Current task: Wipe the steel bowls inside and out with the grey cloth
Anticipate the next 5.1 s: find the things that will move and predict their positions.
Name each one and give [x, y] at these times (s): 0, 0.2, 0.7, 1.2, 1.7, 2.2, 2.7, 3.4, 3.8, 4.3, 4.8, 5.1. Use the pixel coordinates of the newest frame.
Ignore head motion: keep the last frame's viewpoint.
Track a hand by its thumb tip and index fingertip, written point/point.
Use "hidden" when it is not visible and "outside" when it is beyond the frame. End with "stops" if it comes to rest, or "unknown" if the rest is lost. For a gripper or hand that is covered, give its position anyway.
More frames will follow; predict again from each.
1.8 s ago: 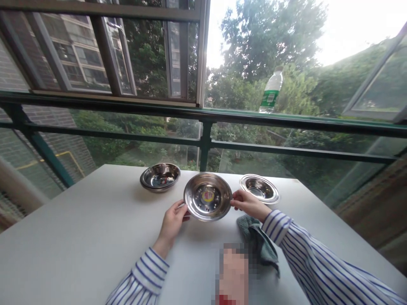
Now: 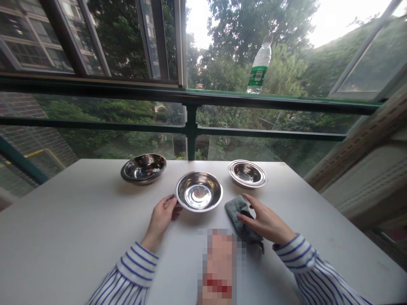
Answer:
grey cloth: [242, 219] [241, 218] [247, 211] [223, 185] [199, 171] [196, 171] [199, 174] [201, 176] [196, 177] [207, 166] [211, 169] [227, 173]
left hand: [179, 198]/[177, 196] [176, 198]/[174, 195] [172, 193]/[170, 190] [214, 184]/[211, 179] [190, 161]/[192, 158] [188, 158]/[200, 161] [188, 164]/[194, 165] [193, 161]/[195, 164] [195, 165]/[199, 165] [207, 178]/[202, 164] [208, 177]/[210, 179] [183, 178]/[182, 176]
right hand: [239, 215]/[242, 195] [241, 216]/[240, 199] [250, 206]/[246, 196] [229, 183]/[227, 172] [211, 168]/[209, 162] [207, 173]/[203, 171] [213, 164]/[210, 170] [211, 167]/[210, 164] [207, 171]/[211, 156] [216, 161]/[212, 159] [218, 161]/[214, 158] [233, 164]/[230, 162]

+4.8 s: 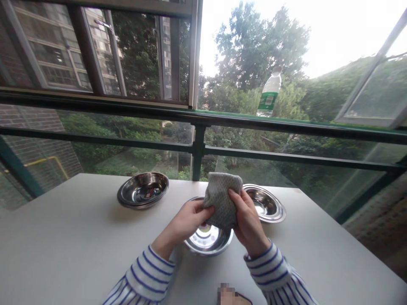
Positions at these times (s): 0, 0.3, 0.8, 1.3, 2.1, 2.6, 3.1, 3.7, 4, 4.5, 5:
steel bowl with yellow sticker: [208, 230] [208, 230] [205, 226] [202, 223] [204, 223] [206, 223] [203, 220] [203, 221] [206, 221] [204, 221] [202, 220]
grey cloth: [223, 199] [241, 205] [246, 208] [221, 227] [200, 241] [201, 242] [199, 239] [199, 241] [189, 234] [187, 234] [191, 236]
left hand: [218, 209]/[220, 209] [187, 205]/[186, 203] [188, 225]/[189, 219] [184, 224]/[182, 210] [183, 227]/[185, 213] [182, 226]/[184, 211] [181, 222]/[180, 208] [180, 222]/[183, 209] [180, 222]/[187, 213] stops
right hand: [230, 189]/[225, 184] [247, 193]/[242, 190] [250, 218]/[249, 199] [222, 241]/[212, 227] [198, 265]/[190, 243] [202, 262]/[193, 245] [197, 254]/[195, 253] [198, 255]/[197, 254] [189, 253]/[184, 241] [188, 251]/[184, 237] [191, 259]/[187, 239]

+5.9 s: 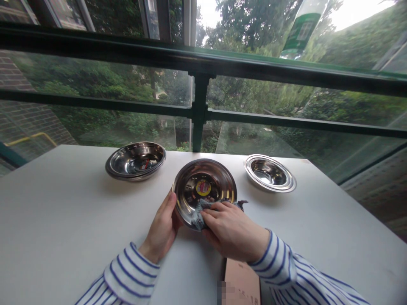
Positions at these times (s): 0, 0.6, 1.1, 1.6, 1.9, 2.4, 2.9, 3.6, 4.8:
grey cloth: [205, 213] [202, 212] [190, 207] [198, 212] [206, 216] [198, 214] [194, 212] [194, 212] [190, 208]
left hand: [177, 192]/[183, 181] [176, 192]/[185, 183] [177, 194]/[192, 187] [181, 194]/[185, 181] [180, 194]/[185, 183] [175, 193]/[188, 187] [175, 194]/[189, 187] [177, 195]/[188, 186] [181, 199]/[186, 183]
right hand: [203, 231]/[203, 225] [201, 232]/[198, 222] [190, 228]/[185, 211] [199, 235]/[195, 221] [207, 235]/[206, 230] [199, 236]/[196, 225] [195, 234]/[190, 221] [194, 233]/[190, 219] [191, 225]/[184, 207]

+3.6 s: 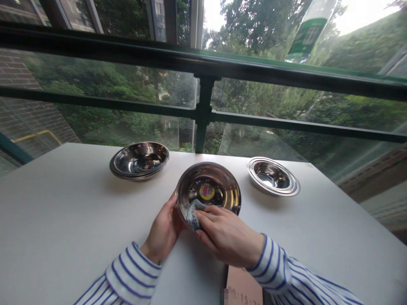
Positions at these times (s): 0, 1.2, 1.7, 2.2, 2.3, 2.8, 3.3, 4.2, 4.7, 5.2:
grey cloth: [196, 213] [193, 208] [194, 211] [206, 213] [195, 213] [196, 214] [193, 215] [201, 217] [196, 214] [191, 211]
left hand: [180, 196]/[191, 187] [183, 199]/[189, 183] [179, 195]/[184, 180] [180, 193]/[185, 179] [179, 193]/[186, 181] [178, 193]/[184, 179] [177, 191]/[184, 179] [175, 188]/[183, 177] [180, 194]/[197, 189] [182, 197]/[191, 183]
right hand: [196, 234]/[192, 220] [194, 226]/[187, 207] [197, 231]/[189, 214] [203, 232]/[199, 224] [197, 233]/[189, 216] [199, 235]/[192, 218] [196, 236]/[189, 214] [199, 240]/[192, 219] [196, 234]/[188, 211] [192, 232]/[186, 207]

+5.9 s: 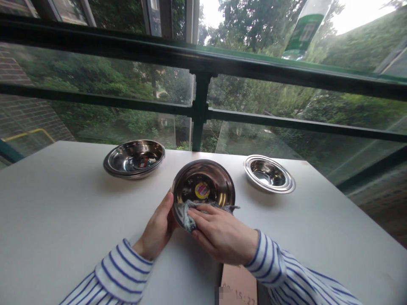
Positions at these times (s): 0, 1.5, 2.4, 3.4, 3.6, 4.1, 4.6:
grey cloth: [193, 213] [189, 212] [203, 214] [208, 216] [190, 216] stops
right hand: [193, 233]/[186, 215] [191, 234]/[183, 212] [199, 234]/[196, 225] [205, 233]/[203, 228] [193, 237]/[186, 221] [194, 237]/[185, 218] [192, 233]/[184, 215]

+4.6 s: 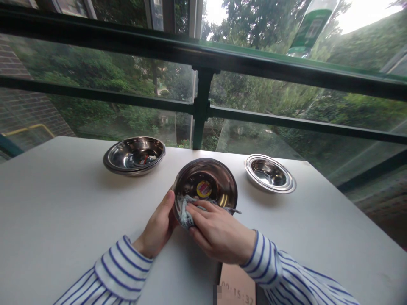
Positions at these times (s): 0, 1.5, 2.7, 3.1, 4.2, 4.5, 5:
grey cloth: [189, 211] [189, 210] [196, 214] [194, 213] [195, 215] [197, 215] [196, 211]
right hand: [192, 231]/[183, 213] [191, 233]/[183, 210] [196, 235]/[189, 220] [194, 234]/[186, 216] [195, 236]/[186, 218] [197, 237]/[187, 217] [198, 231]/[186, 212]

